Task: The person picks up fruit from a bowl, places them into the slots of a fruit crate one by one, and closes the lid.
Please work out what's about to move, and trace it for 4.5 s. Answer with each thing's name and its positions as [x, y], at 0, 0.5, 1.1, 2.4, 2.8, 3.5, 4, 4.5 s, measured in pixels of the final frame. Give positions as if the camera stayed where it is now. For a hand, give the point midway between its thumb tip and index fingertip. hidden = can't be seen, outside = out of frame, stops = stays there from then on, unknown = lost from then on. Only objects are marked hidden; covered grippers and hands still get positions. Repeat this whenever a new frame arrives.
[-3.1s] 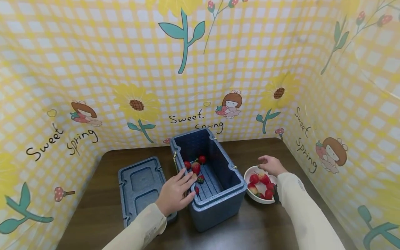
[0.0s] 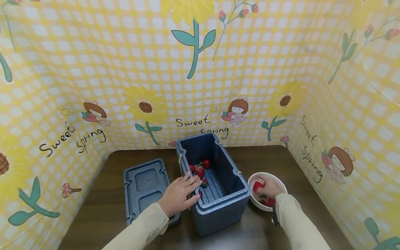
large red strawberry with pale top: [258, 187] [260, 171] [257, 155] [227, 137] [218, 138] [200, 140] [198, 147] [198, 154]
right hand: [248, 186] [250, 171] [247, 155] [219, 138] [209, 139] [192, 140] [190, 147] [190, 155]

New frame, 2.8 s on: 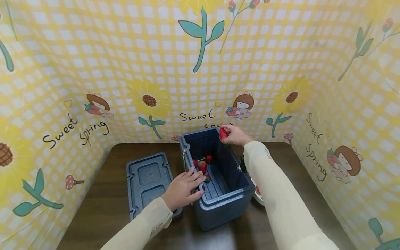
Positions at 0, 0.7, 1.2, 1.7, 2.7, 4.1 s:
large red strawberry with pale top: [223, 134] [205, 135] [202, 142] [202, 149] [202, 153] [204, 160]
right hand: [213, 134] [196, 135] [194, 142] [194, 149] [195, 152] [241, 143]

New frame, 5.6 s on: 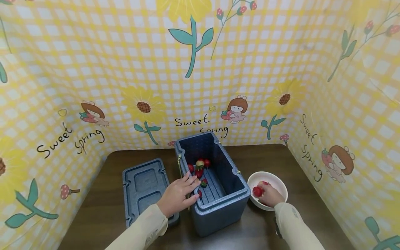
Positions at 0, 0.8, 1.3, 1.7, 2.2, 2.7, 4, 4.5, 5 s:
round red fruit with stem: [257, 191] [255, 192] [254, 191] [255, 186] [254, 173] [246, 158] [212, 139] [198, 137] [200, 145]
right hand: [249, 192] [245, 192] [245, 192] [245, 189] [245, 174] [237, 159] [205, 139] [192, 137] [193, 145]

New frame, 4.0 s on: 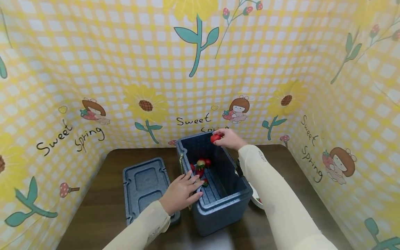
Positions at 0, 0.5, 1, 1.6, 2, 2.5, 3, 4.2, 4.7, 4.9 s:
round red fruit with stem: [215, 139] [202, 137] [203, 144] [204, 152] [204, 154] [202, 157] hidden hidden hidden hidden
right hand: [207, 138] [194, 136] [195, 144] [195, 151] [196, 153] [194, 156] [198, 148] [246, 165] [262, 186] [260, 190]

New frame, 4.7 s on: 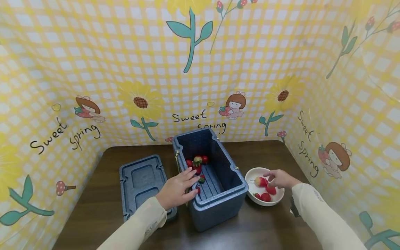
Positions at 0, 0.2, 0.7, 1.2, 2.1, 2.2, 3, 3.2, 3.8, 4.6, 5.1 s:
small red strawberry: [258, 196] [258, 196] [258, 196] [255, 193] [256, 176] [254, 171] [238, 140] [231, 140] [212, 139] [197, 145] [196, 153]
right hand: [258, 182] [256, 186] [253, 193] [245, 194] [246, 175] [245, 172] [229, 141] [223, 139] [204, 138] [189, 146] [188, 154]

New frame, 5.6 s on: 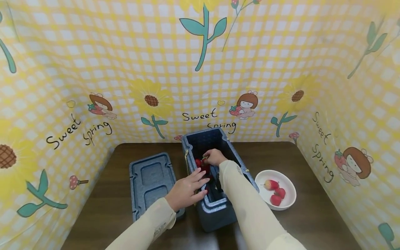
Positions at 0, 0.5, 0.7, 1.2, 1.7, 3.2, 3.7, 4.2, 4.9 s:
plump red fruit: [276, 200] [276, 200] [276, 200] [276, 200] [276, 200] [276, 200] [270, 197] [265, 195] [271, 174]
right hand: [197, 159] [197, 158] [197, 156] [213, 147] [240, 152] [266, 194] unknown

